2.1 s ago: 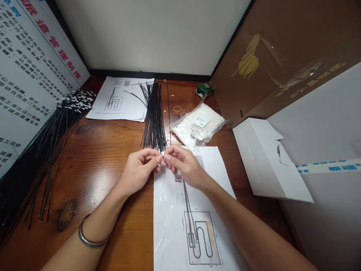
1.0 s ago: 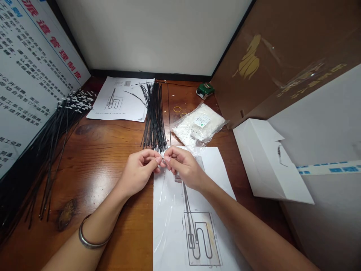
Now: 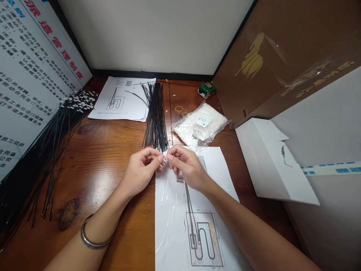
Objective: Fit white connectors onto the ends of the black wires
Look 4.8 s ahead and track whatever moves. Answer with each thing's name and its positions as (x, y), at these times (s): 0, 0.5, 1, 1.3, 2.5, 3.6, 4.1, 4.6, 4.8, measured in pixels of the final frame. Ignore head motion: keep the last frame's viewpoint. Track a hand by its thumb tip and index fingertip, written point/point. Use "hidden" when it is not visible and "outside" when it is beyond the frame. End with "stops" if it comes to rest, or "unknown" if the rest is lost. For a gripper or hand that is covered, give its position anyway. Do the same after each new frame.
thin black wire: hidden hidden hidden hidden hidden hidden (95, 203) (83, 179) (79, 171)
left hand: (166, 157)/(164, 160) (166, 158)/(163, 161) (165, 159)/(163, 162) (165, 159)/(164, 162) (164, 162)/(167, 164) (166, 160)/(165, 163) (125, 130)/(130, 136) unknown
right hand: (167, 156)/(169, 161) (167, 156)/(169, 162) (167, 158)/(168, 164) (167, 158)/(168, 164) (167, 157)/(169, 163) (166, 158)/(168, 164) (203, 133)/(201, 135) (198, 136)/(195, 131) (198, 136)/(193, 133)

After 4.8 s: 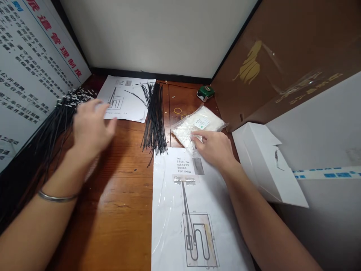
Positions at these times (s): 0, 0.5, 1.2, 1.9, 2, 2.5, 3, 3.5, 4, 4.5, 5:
thin black wire: (77, 171) (67, 151) stops
thin black wire: hidden hidden hidden hidden hidden hidden (157, 141) (153, 156) (156, 166) (148, 195) (146, 201)
left hand: (117, 117)/(111, 107) (146, 146)/(148, 147) (148, 161)/(146, 163) (145, 166)/(144, 168) (145, 165)/(144, 167) (149, 160)/(148, 165) (149, 167)/(150, 169) (147, 152)/(146, 160) (155, 168)/(151, 178) (154, 158)/(152, 154) (153, 174)/(149, 175)
right hand: (196, 139)/(192, 135) (194, 151)/(184, 152) (192, 157)/(187, 157) (165, 162)/(162, 161) (163, 162)/(159, 163) (161, 162)/(154, 157) (163, 162)/(155, 164) (155, 175)/(149, 180) (162, 166)/(155, 161) (150, 186)/(143, 192) (163, 164)/(157, 165)

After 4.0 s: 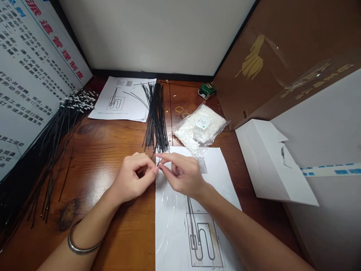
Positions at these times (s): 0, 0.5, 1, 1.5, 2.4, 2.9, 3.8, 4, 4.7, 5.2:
thin black wire: (158, 165) (150, 194) (149, 200) (154, 209) (137, 211) (149, 207) (160, 212) (163, 214) (148, 206) (144, 208)
left hand: (158, 167)/(153, 177) (156, 157)/(154, 152) (155, 172)/(151, 174) (151, 160)/(145, 165) (159, 162)/(158, 173) (163, 176)/(167, 163) (157, 158)/(158, 161) (160, 157)/(160, 161) (167, 148)/(165, 150) (168, 150)/(168, 152)
right hand: (164, 165)/(157, 160) (152, 185)/(145, 191) (165, 163)/(159, 163) (158, 179)/(149, 186) (163, 163)/(154, 153) (182, 146)/(181, 145) (162, 172)/(154, 180) (160, 175)/(152, 184) (173, 148)/(171, 145) (172, 148)/(175, 147)

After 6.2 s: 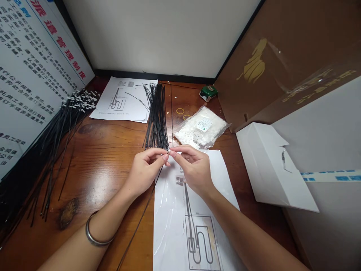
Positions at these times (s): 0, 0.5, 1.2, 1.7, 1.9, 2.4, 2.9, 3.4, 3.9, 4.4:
thin black wire: (144, 212) (139, 211) (139, 213) (138, 213) (137, 213) (137, 213) stops

